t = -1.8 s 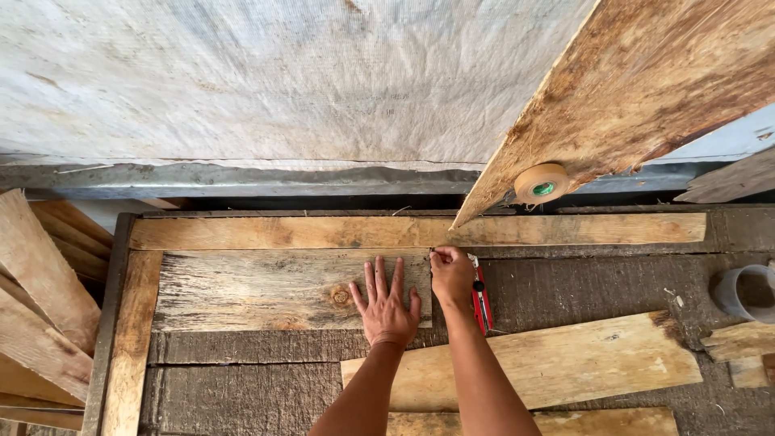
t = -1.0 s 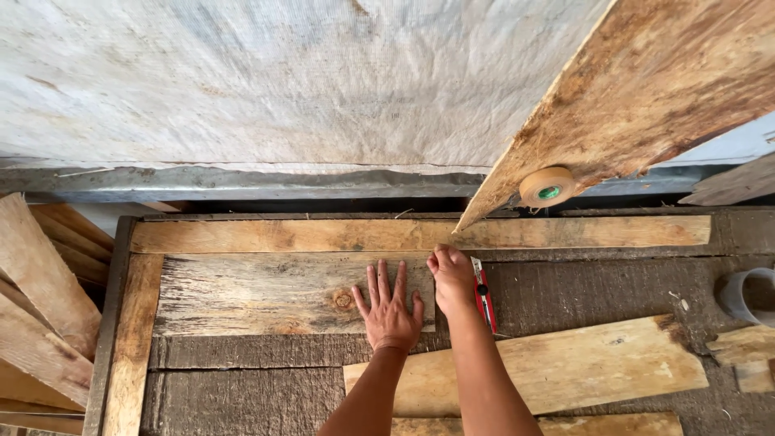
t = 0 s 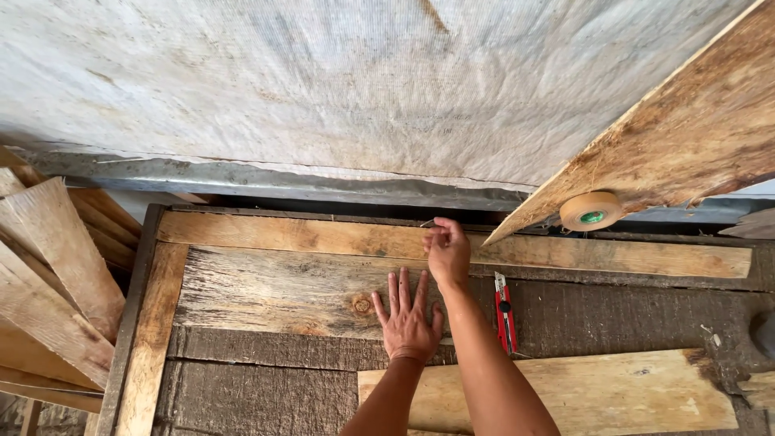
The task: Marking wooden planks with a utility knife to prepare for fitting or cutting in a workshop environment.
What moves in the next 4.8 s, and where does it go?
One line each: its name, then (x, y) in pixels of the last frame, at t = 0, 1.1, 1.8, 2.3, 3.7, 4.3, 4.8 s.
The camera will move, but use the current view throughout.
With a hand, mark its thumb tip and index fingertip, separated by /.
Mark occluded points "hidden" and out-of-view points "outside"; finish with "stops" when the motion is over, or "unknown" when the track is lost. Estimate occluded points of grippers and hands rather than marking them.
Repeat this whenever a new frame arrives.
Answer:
red utility knife: (505, 314) (501, 302) (537, 384) outside (510, 432) (544, 422) (556, 432)
pale plank with a chipped corner: (551, 396) (551, 396) (551, 396) (551, 396) (538, 383) (542, 375) (559, 395)
left hand: (434, 305)/(421, 269) (431, 305)/(421, 270) (409, 304)/(410, 273) (376, 414)/(368, 403) (367, 426)/(352, 409) (368, 409)/(368, 399) (355, 411)/(370, 412)
right hand: (437, 232)/(432, 221) (497, 323)/(517, 295) (530, 400)/(541, 385) outside outside (528, 431)/(532, 427) outside/(541, 428)

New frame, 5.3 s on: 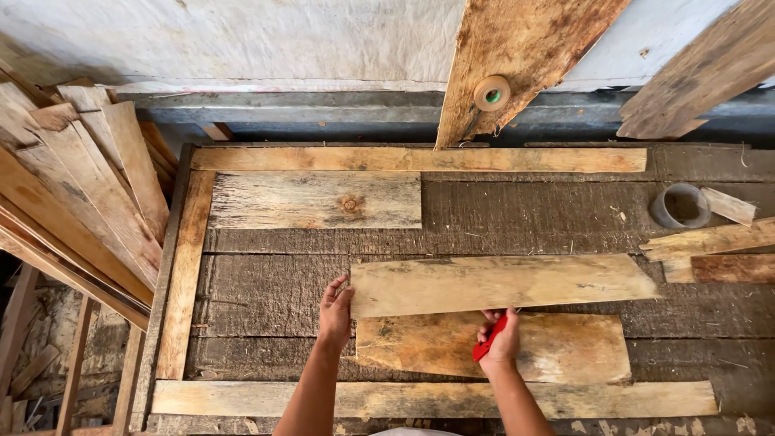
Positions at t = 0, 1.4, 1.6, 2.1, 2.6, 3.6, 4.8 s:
red utility knife: (492, 337) (454, 319) (442, 320) (406, 346) (396, 315) (393, 304) (387, 301)
pale plank with a chipped corner: (501, 282) (466, 268) (448, 267) (385, 268) (376, 269) (356, 260) (348, 260)
left hand: (352, 288)/(349, 277) (349, 296)/(351, 297) (331, 292)/(334, 290) (271, 289)/(275, 282) (273, 291)/(271, 291) (258, 288)/(248, 290) (292, 302)/(281, 270)
right hand: (511, 310)/(498, 313) (458, 294)/(451, 294) (444, 295)/(436, 294) (392, 327)/(391, 330) (381, 299)/(386, 298) (385, 288)/(387, 284) (378, 287)/(379, 284)

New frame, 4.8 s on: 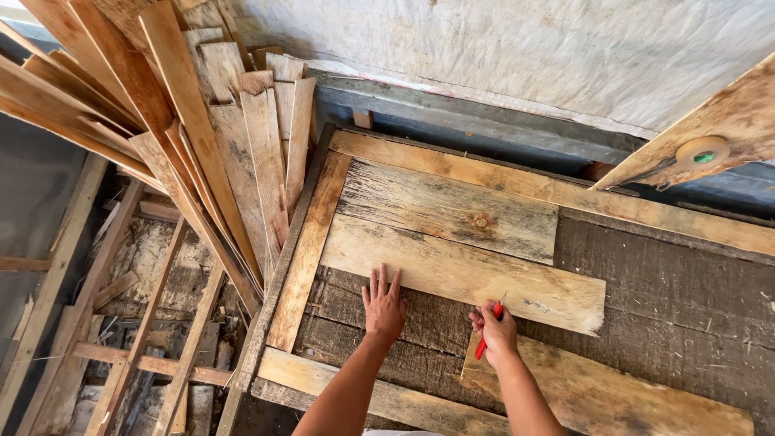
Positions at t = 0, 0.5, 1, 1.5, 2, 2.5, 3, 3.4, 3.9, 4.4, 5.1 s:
red utility knife: (492, 325) (496, 326) (505, 318) (501, 313) (502, 309) (523, 306) (552, 317) (542, 313) (593, 341) (613, 352) (607, 352)
left hand: (401, 301)/(397, 267) (411, 297)/(400, 266) (452, 269)/(447, 234) (452, 270)/(447, 235) (450, 266)/(444, 233) (462, 280)/(445, 234) (464, 297)/(447, 233) (460, 296)/(446, 233) (479, 289)/(469, 238) (552, 290)/(544, 261) (562, 301)/(543, 262)
right hand: (485, 308)/(484, 304) (490, 310)/(492, 303) (497, 304)/(500, 296) (493, 301)/(496, 292) (492, 299)/(496, 290) (512, 300)/(516, 292) (549, 314)/(559, 308) (539, 314)/(550, 305) (586, 324)/(588, 314) (603, 339)/(608, 335) (598, 336)/(606, 341)

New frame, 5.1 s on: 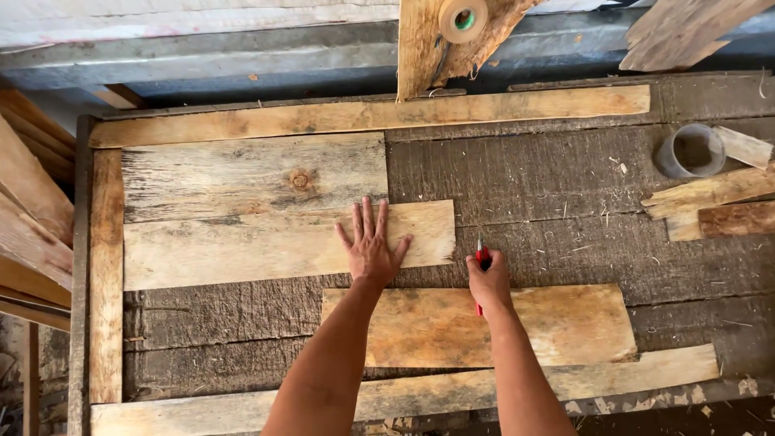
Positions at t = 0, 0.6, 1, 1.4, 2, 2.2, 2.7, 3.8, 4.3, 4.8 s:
red utility knife: (482, 269) (478, 269) (480, 266) (481, 260) (442, 233) (431, 225) (460, 222) (433, 223) stops
right hand: (468, 257)/(481, 257) (476, 260)/(477, 260) (473, 262)/(479, 256) (472, 258)/(480, 251) (441, 248)/(447, 217) (433, 242)/(436, 208) (454, 242)/(466, 213) (433, 246)/(442, 214) (431, 245)/(441, 210) (430, 244)/(440, 206)

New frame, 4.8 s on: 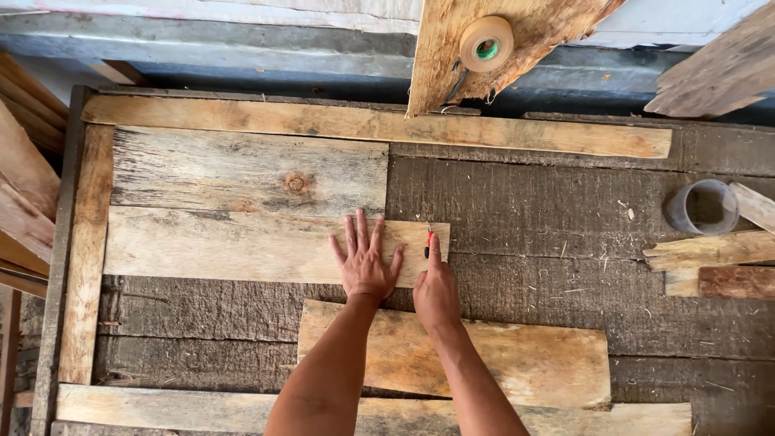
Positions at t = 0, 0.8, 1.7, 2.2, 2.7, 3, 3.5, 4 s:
red utility knife: (429, 247) (430, 249) (429, 261) (429, 273) (429, 285) (429, 295) (435, 314) (443, 258)
right hand: (425, 270)/(441, 233) (427, 274)/(441, 238) (425, 285)/(442, 250) (424, 297)/(440, 262) (425, 314)/(440, 277) (425, 322)/(441, 284) (432, 346)/(445, 307) (439, 283)/(455, 249)

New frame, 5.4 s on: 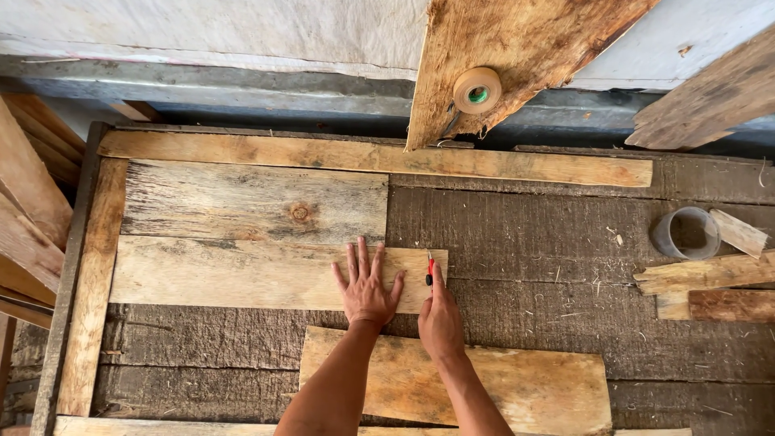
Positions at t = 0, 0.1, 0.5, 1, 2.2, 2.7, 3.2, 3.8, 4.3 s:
red utility knife: (430, 274) (430, 275) (429, 272) (425, 272) (428, 316) (434, 321) (430, 279) (426, 270) (423, 270)
left hand: (401, 272)/(378, 241) (401, 272)/(378, 242) (398, 273)/(383, 243) (391, 291)/(401, 254) (380, 288)/(402, 254) (391, 290)/(402, 251) (385, 296)/(400, 255) stops
right hand: (428, 299)/(440, 266) (428, 298)/(440, 265) (428, 294)/(442, 260) (426, 295)/(437, 255) (428, 340)/(436, 306) (436, 354)/(441, 316) (432, 298)/(440, 267) (426, 287)/(437, 255) (426, 291)/(435, 256)

